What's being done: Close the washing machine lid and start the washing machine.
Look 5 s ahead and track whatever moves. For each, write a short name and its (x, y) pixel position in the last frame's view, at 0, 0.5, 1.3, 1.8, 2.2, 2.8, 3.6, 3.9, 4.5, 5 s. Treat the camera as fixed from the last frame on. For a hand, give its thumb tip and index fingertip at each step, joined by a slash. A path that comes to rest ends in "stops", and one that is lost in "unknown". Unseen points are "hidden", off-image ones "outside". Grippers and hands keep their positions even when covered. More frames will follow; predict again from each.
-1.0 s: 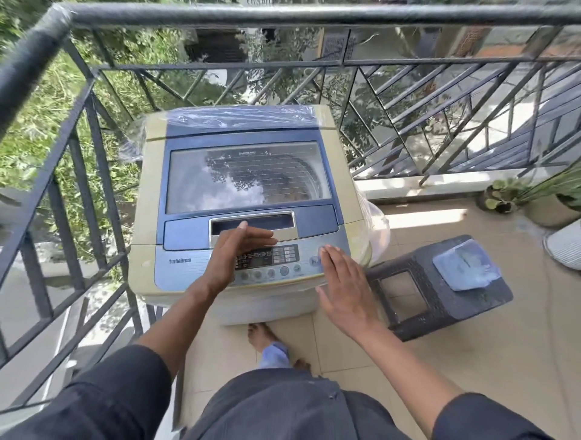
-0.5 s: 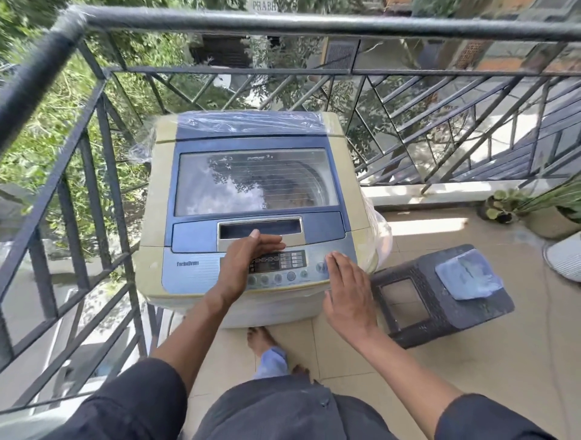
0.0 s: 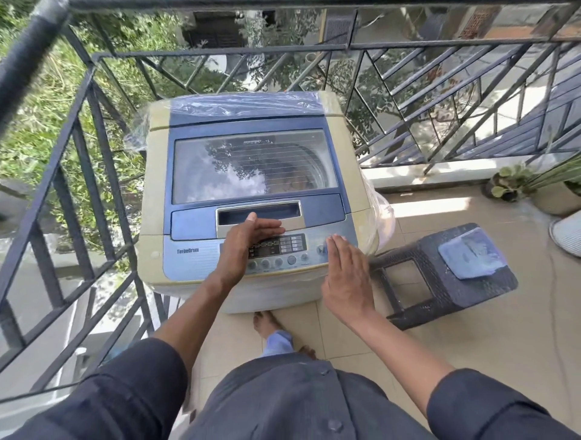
right hand: (335, 278)/(334, 241) (336, 279)/(334, 241) (339, 276)/(333, 244) (333, 283)/(330, 241) (306, 290)/(288, 257) (275, 292)/(253, 264) (276, 296)/(252, 261) (277, 298)/(254, 263) (282, 292)/(254, 264) (289, 295)/(261, 266)

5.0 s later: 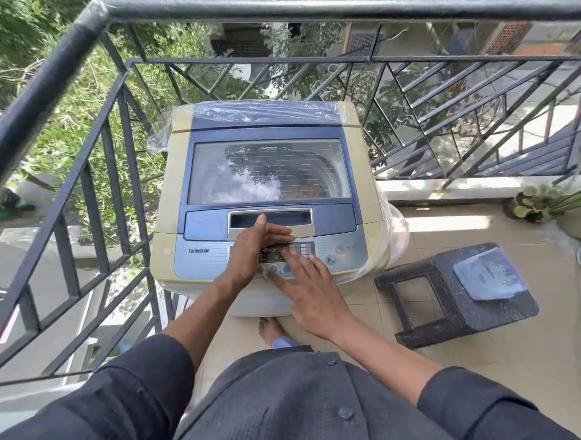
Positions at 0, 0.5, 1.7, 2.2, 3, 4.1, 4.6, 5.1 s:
right hand: (294, 302)/(269, 271) (313, 302)/(288, 266) (349, 297)/(336, 256) (351, 294)/(336, 257) (346, 298)/(336, 257) (344, 299)/(337, 257) (344, 300)/(336, 257) (333, 278)/(331, 265)

